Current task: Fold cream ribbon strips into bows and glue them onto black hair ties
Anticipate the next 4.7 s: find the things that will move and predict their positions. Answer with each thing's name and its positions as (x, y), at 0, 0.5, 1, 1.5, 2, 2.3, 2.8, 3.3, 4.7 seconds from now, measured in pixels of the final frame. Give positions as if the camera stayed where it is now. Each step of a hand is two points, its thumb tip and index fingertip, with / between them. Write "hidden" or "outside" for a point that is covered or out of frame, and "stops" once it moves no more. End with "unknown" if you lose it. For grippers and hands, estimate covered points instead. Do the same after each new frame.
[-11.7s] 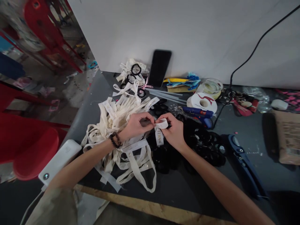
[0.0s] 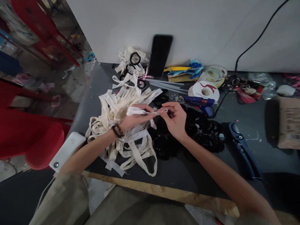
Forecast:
cream ribbon bow: (150, 112) (151, 113) (151, 114) (155, 107) (158, 109) (158, 108) stops
left hand: (159, 114)/(153, 115) (157, 112)/(154, 115) (160, 113)/(154, 117) (152, 103)/(149, 100) (154, 107)/(151, 99) (152, 103)/(150, 100) (145, 97)/(147, 100) (157, 111)/(153, 111) (156, 109)/(155, 111)
right hand: (157, 109)/(160, 106) (162, 106)/(166, 103) (162, 106)/(167, 103) (173, 103)/(173, 98) (155, 110)/(156, 110) (157, 108)/(158, 112) (161, 108)/(160, 110) (157, 109)/(157, 110) (156, 108)/(158, 111)

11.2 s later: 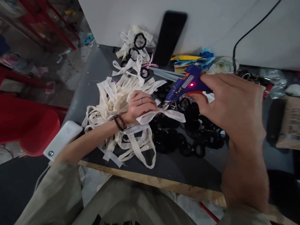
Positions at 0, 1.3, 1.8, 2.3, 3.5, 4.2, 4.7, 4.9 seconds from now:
blue hot glue gun: (188, 83) (186, 83) (184, 84) (185, 84) (208, 77) (191, 86) stops
right hand: (192, 91)/(190, 84) (190, 91)/(188, 84) (189, 91)/(187, 84) (189, 89)/(184, 84) (212, 77)/(212, 58) (195, 83)/(189, 68) (190, 84)/(187, 69) (190, 84)/(187, 70)

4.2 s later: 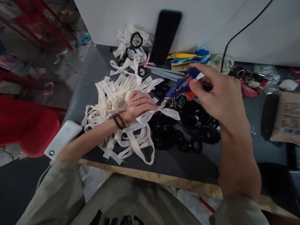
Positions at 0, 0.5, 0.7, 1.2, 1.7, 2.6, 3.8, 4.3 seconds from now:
blue hot glue gun: (186, 83) (185, 84) (185, 84) (184, 84) (189, 81) (189, 80) (189, 80) (214, 79)
right hand: (191, 80)/(185, 65) (186, 82)/(183, 67) (186, 81)/(183, 67) (185, 81)/(184, 65) (190, 78)/(189, 62) (191, 80)/(189, 64) (193, 80)/(189, 63) (204, 90)/(214, 67)

